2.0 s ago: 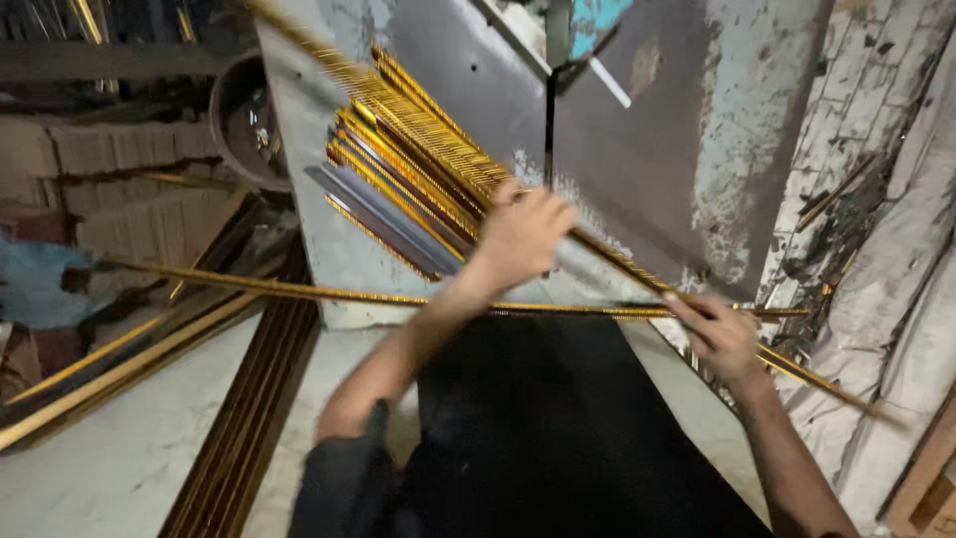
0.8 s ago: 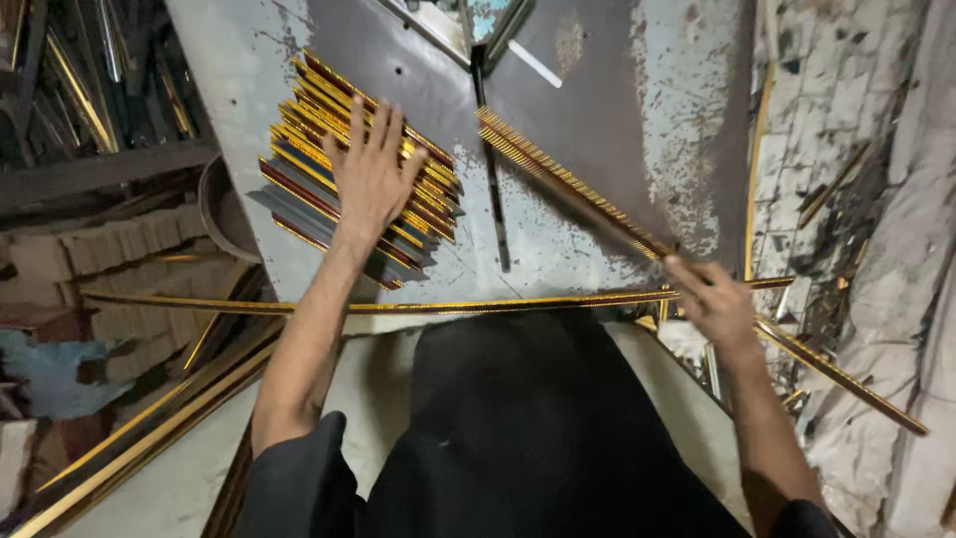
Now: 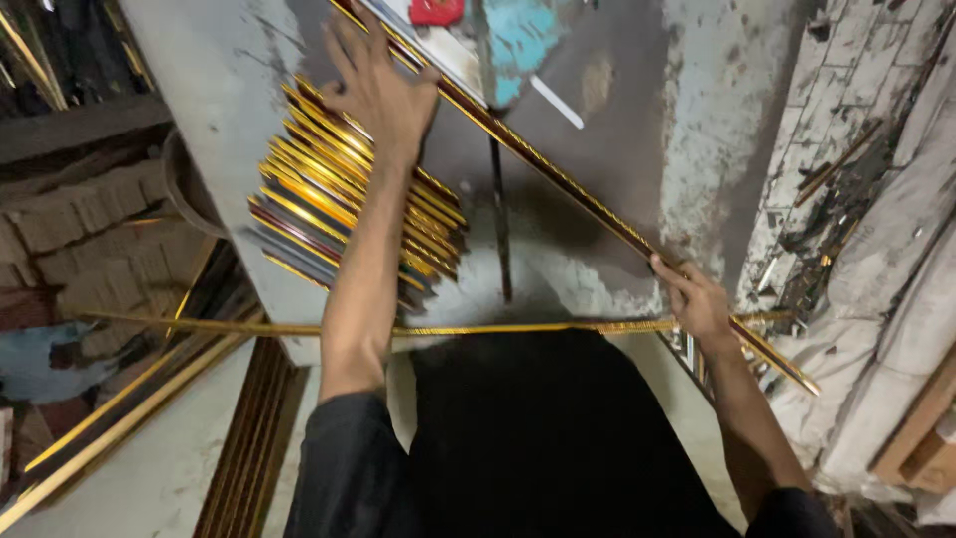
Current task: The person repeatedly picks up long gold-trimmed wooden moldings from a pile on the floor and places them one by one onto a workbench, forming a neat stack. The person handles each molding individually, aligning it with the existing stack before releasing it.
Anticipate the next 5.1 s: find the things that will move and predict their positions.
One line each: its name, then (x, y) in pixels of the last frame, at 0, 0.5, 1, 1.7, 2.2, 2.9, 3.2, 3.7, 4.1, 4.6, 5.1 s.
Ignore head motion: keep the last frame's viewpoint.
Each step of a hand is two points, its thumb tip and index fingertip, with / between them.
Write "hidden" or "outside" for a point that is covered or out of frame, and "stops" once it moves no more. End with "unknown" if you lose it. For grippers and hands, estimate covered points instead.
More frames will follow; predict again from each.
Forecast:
gold-trimmed molding strip: (575, 191) (637, 303) (551, 159) (575, 276) (527, 135) (528, 145) (437, 52) (427, 51) (392, 75) hidden hidden
stack of short gold molding pieces: (356, 202) (356, 202) (356, 202) (356, 202) (356, 202) (356, 202) (356, 202) (356, 202) (356, 202) (337, 185) (352, 191)
left hand: (433, 64)/outside (448, 186)/(430, 161) (458, 66)/(378, 5) (481, 238)/(454, 218) (447, 68)/(379, 12) (433, 121)/(416, 100) (458, 73)/(392, 14) (453, 66)/(375, 9) (421, 94)/(374, 8) (384, 281)/(374, 250) (385, 242)/(379, 206)
right hand: (671, 277)/(653, 252) (664, 325)/(650, 305) (660, 267)/(641, 244) (628, 304)/(609, 290) (626, 229)/(619, 207) (595, 194)/(596, 191) (523, 112)/(530, 111) (618, 169)/(630, 173) (668, 208)/(684, 215) (365, 134)/(377, 75) (365, 141)/(365, 96)

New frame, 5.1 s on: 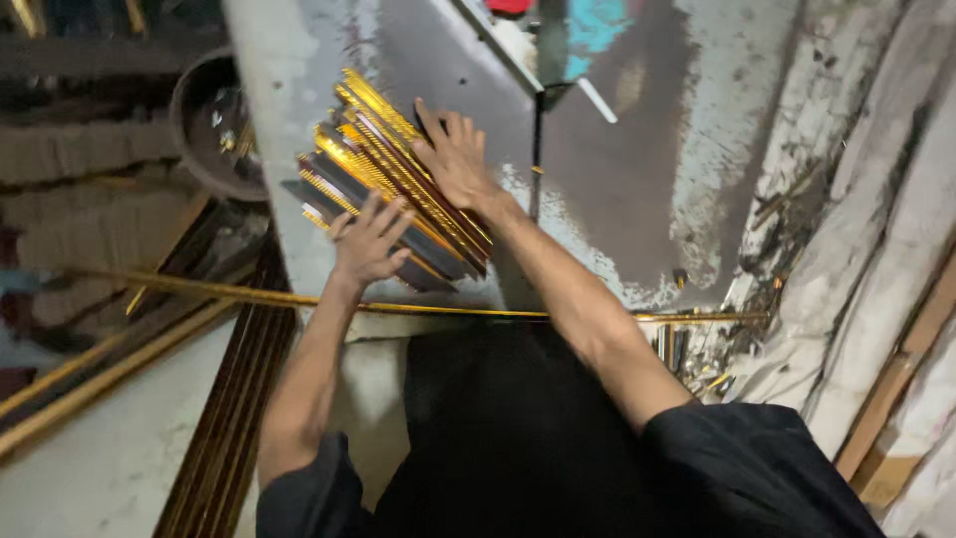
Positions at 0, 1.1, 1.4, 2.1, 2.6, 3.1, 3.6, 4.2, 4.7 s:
gold-trimmed molding strip: (426, 311) (425, 311) (440, 311) (466, 324) (643, 259) (623, 240) (677, 290) (622, 218) (647, 247)
stack of short gold molding pieces: (391, 187) (428, 187) stops
left hand: (406, 242)/(406, 206) (369, 318)/(363, 303) (371, 320)/(364, 306) (447, 330)/(449, 323) (505, 148)/(488, 109) (502, 96)/(461, 63) (460, 128)/(428, 62) (510, 77)/(457, 34) (464, 59)/(448, 13)
right hand: (410, 141)/(413, 101) (538, 190)/(544, 174) (534, 182)/(541, 175) (546, 351)/(538, 331) (686, 326)/(677, 299) (678, 306)/(665, 280) (701, 323)/(691, 303) (677, 286)/(669, 263) (663, 268)/(660, 247)

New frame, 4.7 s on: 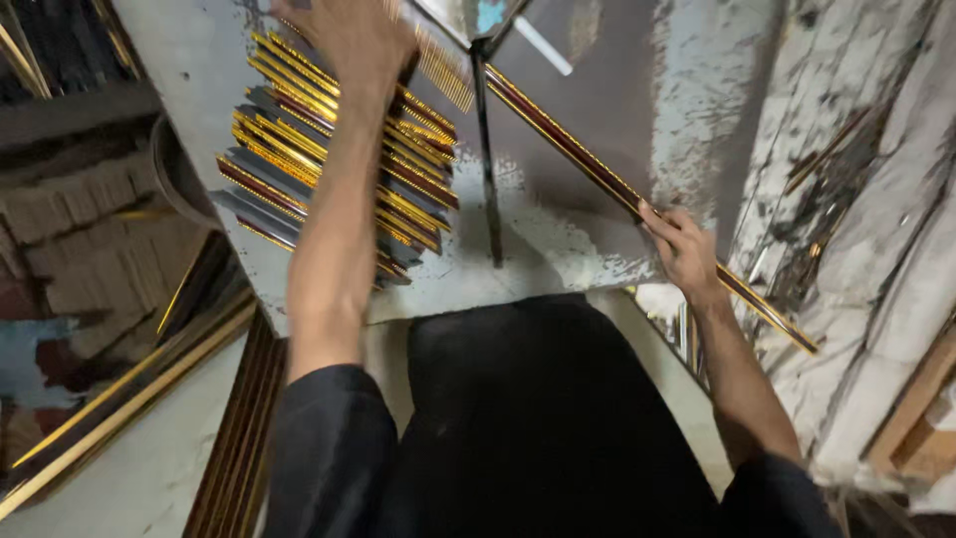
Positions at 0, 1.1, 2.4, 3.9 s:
gold-trimmed molding strip: (642, 209) (602, 170) (559, 125) (403, 23)
left hand: (385, 26)/outside (416, 36)/outside (378, 40)/outside (422, 19)/outside
right hand: (651, 233)/(643, 210) (643, 228)/(629, 203) (615, 179)/(618, 159) (681, 180)/(684, 171)

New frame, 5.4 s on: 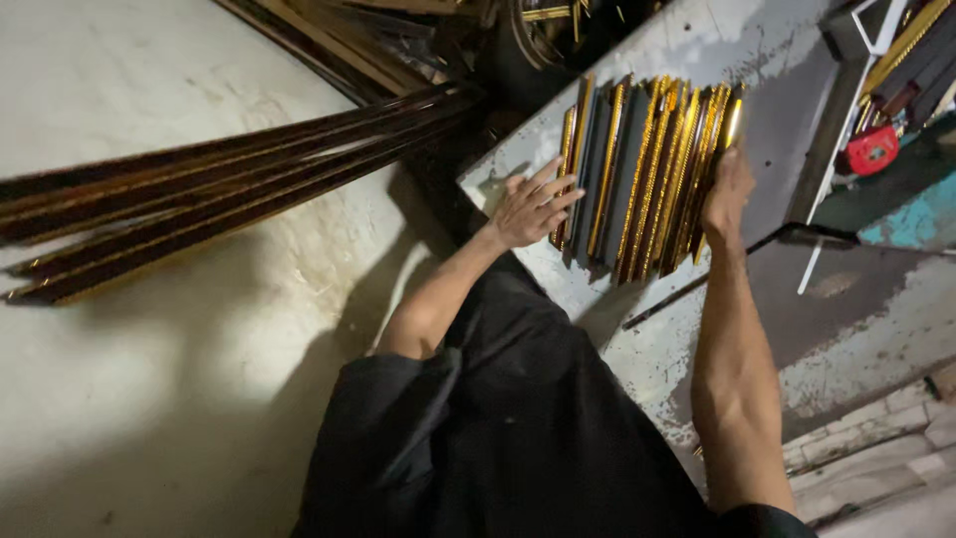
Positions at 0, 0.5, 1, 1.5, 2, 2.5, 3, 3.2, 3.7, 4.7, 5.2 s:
gold-trimmed molding strip: hidden hidden (238, 173) (256, 159) (243, 280) (616, 345) (723, 400) (722, 401) (738, 382) (754, 311) (727, 425)
stack of short gold molding pieces: (642, 179) (623, 151) stops
left hand: (565, 212)/(581, 190) (505, 226)/(504, 210) (350, 190)/(316, 211) (307, 138)/(315, 159) (295, 318)/(318, 270) (538, 201)/(588, 177) (736, 171)/(753, 152) (755, 183)/(791, 155) (789, 172)/(837, 155) (764, 193)/(808, 169) (746, 198)/(776, 164)
right hand: (732, 153)/(743, 136) (769, 222)/(760, 197) (702, 374)/(687, 350) (702, 386)/(686, 366) (669, 390)/(654, 370) (631, 458)/(656, 435) (688, 434)/(714, 412) (692, 418)/(717, 394) (659, 476)/(680, 460) (698, 365)/(722, 343) (695, 466)/(722, 459)

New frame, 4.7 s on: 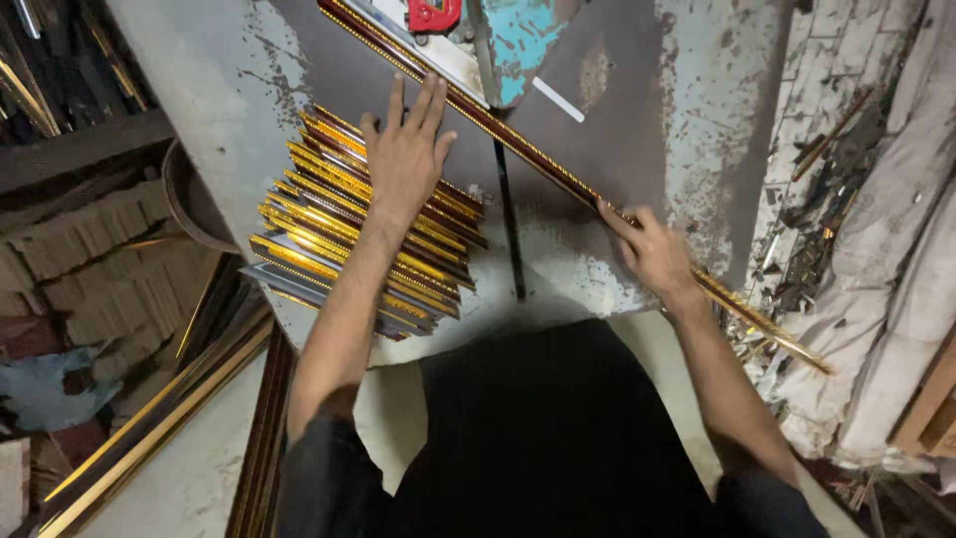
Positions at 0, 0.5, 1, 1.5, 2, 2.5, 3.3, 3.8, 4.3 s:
gold-trimmed molding strip: (575, 187) (687, 248) (545, 154) (620, 205) (486, 120) (595, 180) (431, 48) (394, 75) hidden
stack of short gold molding pieces: (366, 227) (366, 227) (366, 227) (366, 227) (366, 227) (366, 227) (366, 227) (366, 227) (378, 193)
left hand: (453, 127)/(441, 76) (448, 161)/(422, 115) (454, 120)/(446, 73) (447, 163)/(423, 119) (444, 119)/(429, 70) (436, 145)/(411, 108) (430, 79)/(411, 24) (421, 105)/(401, 57) (412, 298)/(403, 267)
right hand: (617, 234)/(604, 206) (714, 293)/(717, 274) (598, 210)/(579, 180) (702, 285)/(712, 263) (583, 200)/(580, 180) (655, 217)/(658, 208) (645, 163)/(645, 139) (672, 224)/(665, 208) (386, 150)/(398, 86)

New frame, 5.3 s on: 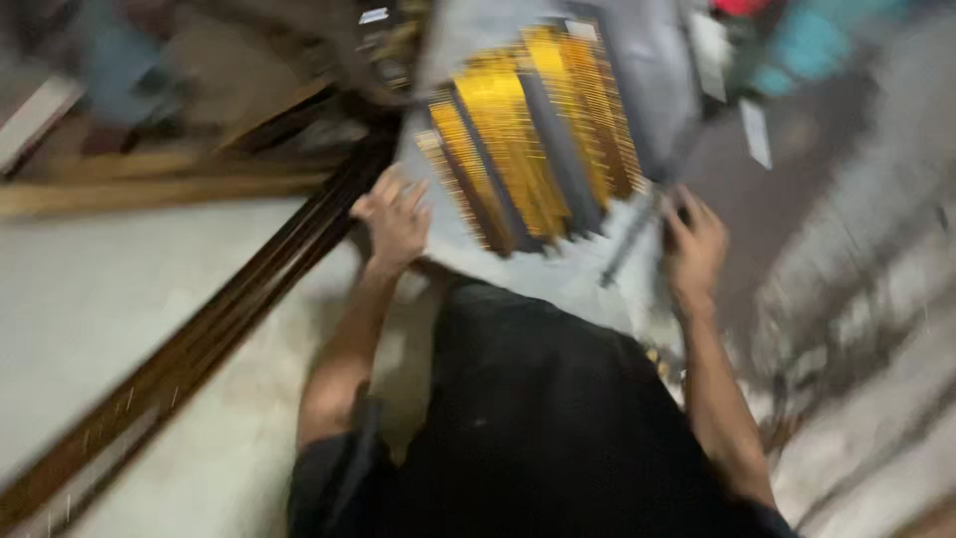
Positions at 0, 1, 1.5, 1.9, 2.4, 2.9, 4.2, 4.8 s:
gold-trimmed molding strip: hidden (199, 345) hidden hidden hidden (767, 270) (794, 379) (765, 227)
left hand: (428, 203)/(422, 182) (259, 293)/(255, 293) (71, 201)/(71, 204) unknown
right hand: (672, 226)/(672, 206) (659, 257)/(662, 251) (654, 263)/(660, 257) (658, 259)/(663, 253) (865, 353)/outside (780, 378)/(784, 347) (783, 409)/(798, 392) (751, 293)/(757, 253)

